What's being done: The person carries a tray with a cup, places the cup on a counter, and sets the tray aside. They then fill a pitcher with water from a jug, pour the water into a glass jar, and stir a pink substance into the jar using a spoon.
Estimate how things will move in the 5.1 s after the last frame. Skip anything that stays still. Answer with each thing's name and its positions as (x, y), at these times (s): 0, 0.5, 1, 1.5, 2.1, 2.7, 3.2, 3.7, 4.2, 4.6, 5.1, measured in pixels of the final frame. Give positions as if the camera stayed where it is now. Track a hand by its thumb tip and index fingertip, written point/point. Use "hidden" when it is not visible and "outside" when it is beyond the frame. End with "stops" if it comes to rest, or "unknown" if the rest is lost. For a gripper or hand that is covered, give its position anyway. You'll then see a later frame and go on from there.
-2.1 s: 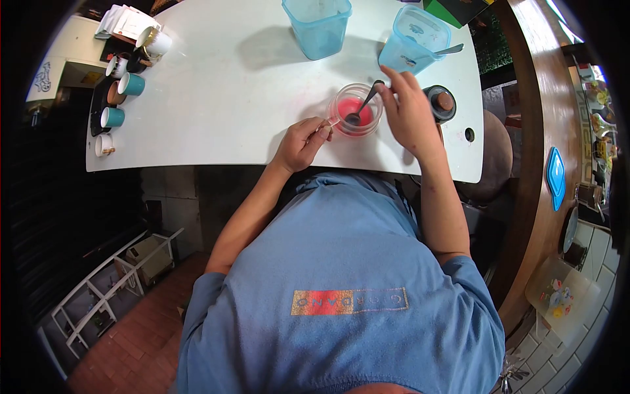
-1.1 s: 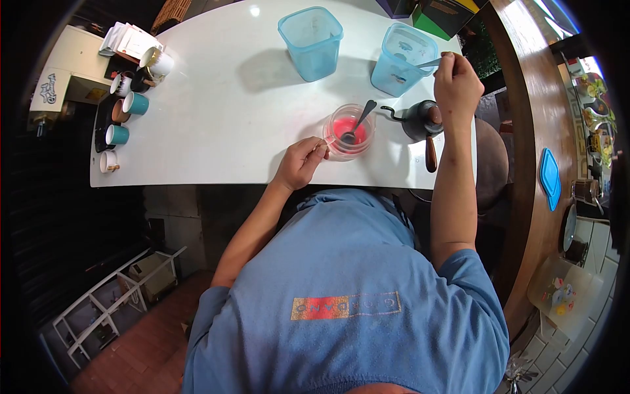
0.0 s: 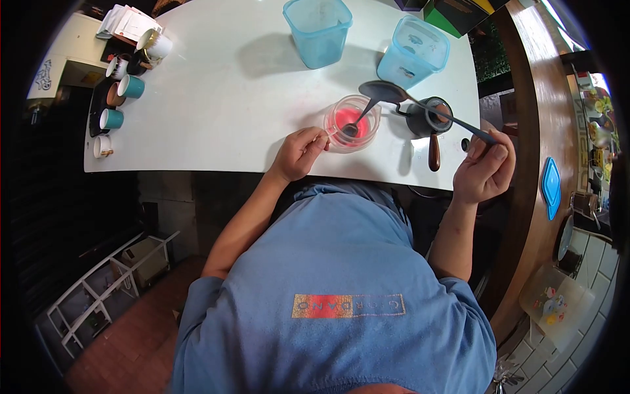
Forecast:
long metal spoon: (431, 109) (445, 55) (427, 55) (428, 55) (480, 63) (445, 136) (438, 52) (425, 53) (449, 55) (438, 58) (424, 54)
right hand: (502, 143)/(490, 124) (482, 55)/(477, 47) (449, 41)/(448, 41) (450, 39)/(445, 44) (533, 82)/(515, 72) (491, 186)/(484, 163) (458, 37)/(456, 39) (445, 37)/(442, 42) (492, 56)/(479, 55) (469, 47)/(461, 51) (445, 37)/(440, 46)

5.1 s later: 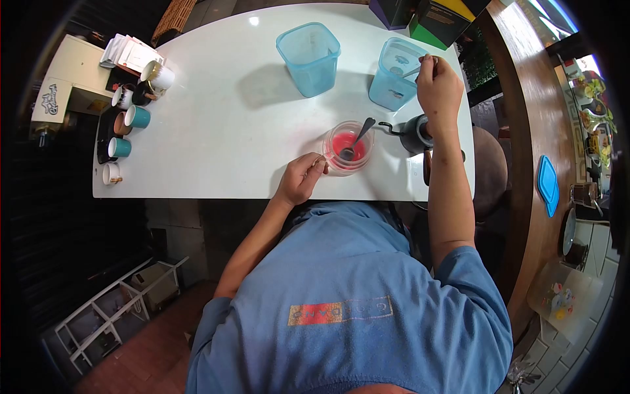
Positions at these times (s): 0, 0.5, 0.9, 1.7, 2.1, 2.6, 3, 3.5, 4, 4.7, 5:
long metal spoon: (411, 73) (457, 74) (456, 88) (437, 151) (456, 72) (413, 80) (415, 88) stops
black gooseneck kettle with wooden handle: (415, 135) (415, 135) (415, 135) (415, 135) (415, 135) (415, 135) (415, 135) (422, 134) (439, 137) (432, 123) (431, 123)
right hand: (427, 55)/(424, 63) (482, 68)/(468, 67) (510, 101)/(493, 94) (477, 198)/(470, 176) (500, 91)/(491, 79) (427, 62)/(428, 60) (441, 108)/(457, 101) (429, 158)/(417, 162) (452, 174)/(438, 168) (440, 162)/(437, 153) (439, 160)/(437, 151)

